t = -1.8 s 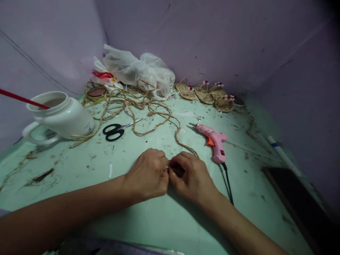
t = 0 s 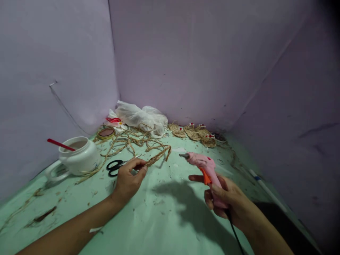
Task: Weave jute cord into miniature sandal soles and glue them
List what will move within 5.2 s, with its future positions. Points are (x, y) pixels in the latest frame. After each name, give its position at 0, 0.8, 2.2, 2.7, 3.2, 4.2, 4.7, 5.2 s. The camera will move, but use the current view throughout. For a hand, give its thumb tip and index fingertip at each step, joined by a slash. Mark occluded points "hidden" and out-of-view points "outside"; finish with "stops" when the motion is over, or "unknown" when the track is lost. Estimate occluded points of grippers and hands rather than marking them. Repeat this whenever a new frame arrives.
pink hot glue gun: (205, 168) (199, 172) (199, 172) (199, 173) (199, 173) (199, 172) (198, 173) (180, 182)
coiled jute sole with trailing cord: (154, 159) (155, 162) (155, 163) (154, 163) (153, 164) (154, 166) (154, 166) (158, 174)
right hand: (207, 182)/(196, 170) (198, 185)/(198, 193) (197, 184)/(193, 185) (198, 185)/(190, 176) (198, 186)/(190, 179) (199, 183)/(193, 187) (199, 184)/(193, 185) (187, 194)/(180, 198)

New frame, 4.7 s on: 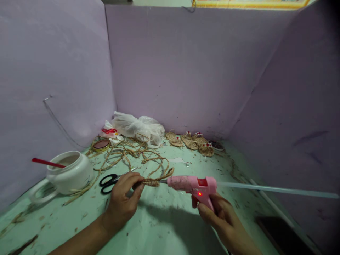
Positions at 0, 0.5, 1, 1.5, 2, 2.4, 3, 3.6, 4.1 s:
pink hot glue gun: (197, 188) (178, 199) (177, 249) outside outside outside (175, 248) (208, 175) (200, 181)
coiled jute sole with trailing cord: (150, 182) (155, 191) (160, 202) hidden hidden hidden hidden (164, 201) (155, 196)
right hand: (198, 202)/(192, 202) (186, 214)/(179, 219) outside outside outside outside outside (208, 189)/(202, 189) (201, 192)/(193, 198)

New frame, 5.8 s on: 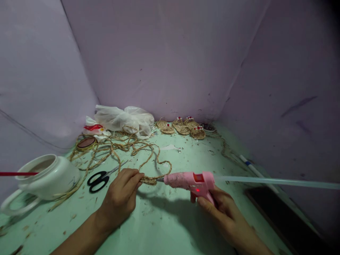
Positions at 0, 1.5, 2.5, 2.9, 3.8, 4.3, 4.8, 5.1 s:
pink hot glue gun: (194, 184) (194, 184) (190, 185) (188, 188) (190, 186) (199, 172) (193, 161) (193, 165)
coiled jute sole with trailing cord: (148, 181) (147, 183) (148, 182) (149, 183) (149, 183) (145, 180) (138, 199) (138, 201)
left hand: (138, 181)/(145, 176) (145, 189)/(146, 188) (147, 189)/(149, 189) (147, 190)/(150, 191) (147, 190)/(150, 191) (142, 187)/(142, 191) (129, 202)/(133, 205) (129, 202)/(135, 202)
right hand: (196, 195)/(193, 202) (195, 196)/(198, 207) (192, 199)/(195, 206) (191, 201)/(191, 207) (192, 201)/(196, 209) (199, 180)/(195, 187) (195, 162)/(197, 167) (165, 183)/(155, 179)

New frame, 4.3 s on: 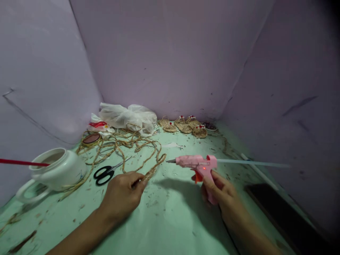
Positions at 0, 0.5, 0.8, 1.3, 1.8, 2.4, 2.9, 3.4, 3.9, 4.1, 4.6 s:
pink hot glue gun: (201, 166) (195, 158) (197, 162) stops
coiled jute sole with trailing cord: (149, 174) (143, 192) (142, 194) (141, 190) (143, 187) (146, 188) (147, 187) (150, 191) (153, 192) (153, 191) (163, 156)
left hand: (146, 180)/(146, 184) (134, 194)/(137, 197) (134, 194)/(140, 195) (133, 193)/(136, 198) (140, 191)/(139, 200) (142, 192)/(142, 200) (143, 192)/(143, 200) (148, 194)/(147, 200) (151, 197)/(150, 194) (151, 197)/(150, 193) (143, 195)/(149, 187)
right hand: (202, 174)/(198, 181) (197, 158)/(199, 164) (169, 177)/(159, 173) (161, 193)/(155, 196) (156, 199)/(151, 201) (157, 203)/(146, 206) (162, 208)/(144, 203) (164, 205)/(151, 208) (162, 192)/(150, 180) (160, 196)/(145, 180) (173, 161)/(163, 144)

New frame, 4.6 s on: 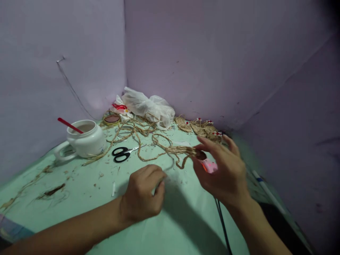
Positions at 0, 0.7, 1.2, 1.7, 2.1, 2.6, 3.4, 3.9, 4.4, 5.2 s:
coiled jute sole with trailing cord: (189, 151) (160, 187) (171, 190) (168, 189) (169, 190) (169, 190) (164, 188) (165, 190) (165, 191) (172, 180)
left hand: (161, 180)/(168, 175) (129, 174)/(132, 167) (169, 185)/(169, 189) (164, 187)/(168, 185) (164, 189)/(168, 191) (165, 189)/(169, 190) (161, 192)/(169, 184) (161, 193)/(164, 189) (159, 196)/(165, 189) (156, 183)/(157, 190)
right hand: (196, 158)/(193, 140) (173, 193)/(168, 176) (179, 199)/(178, 188) (179, 196)/(175, 190) (178, 195)/(173, 191) (181, 205)/(178, 189) (174, 195)/(170, 189) (174, 198)/(170, 188) (173, 200)/(170, 192) (178, 190)/(180, 184)

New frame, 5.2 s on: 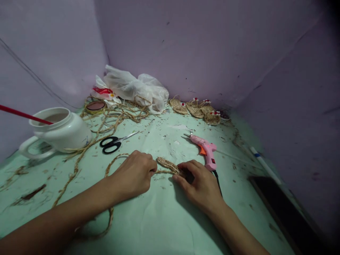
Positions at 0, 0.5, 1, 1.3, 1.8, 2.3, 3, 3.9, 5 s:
pink hot glue gun: (206, 148) (206, 148) (206, 148) (206, 148) (206, 148) (206, 148) (206, 148) (206, 148) (212, 174)
coiled jute sole with trailing cord: (169, 166) (178, 154) (185, 149) (176, 156) (172, 163) (178, 168) (175, 171) (168, 178) (162, 172)
left hand: (152, 171)/(154, 178) (173, 192)/(178, 195) (174, 162)/(177, 164) (182, 166)/(185, 167) (167, 172)/(165, 180) (169, 168)/(167, 178) (165, 182)/(160, 189) (151, 182)/(150, 185) (149, 175)/(148, 179)
right hand: (176, 175)/(177, 169) (185, 163)/(183, 158) (186, 160)/(186, 156) (179, 166)/(178, 160) (180, 170)/(178, 165) (180, 185)/(181, 171) (187, 174)/(182, 167) (199, 160)/(199, 158) (213, 190)/(205, 183)

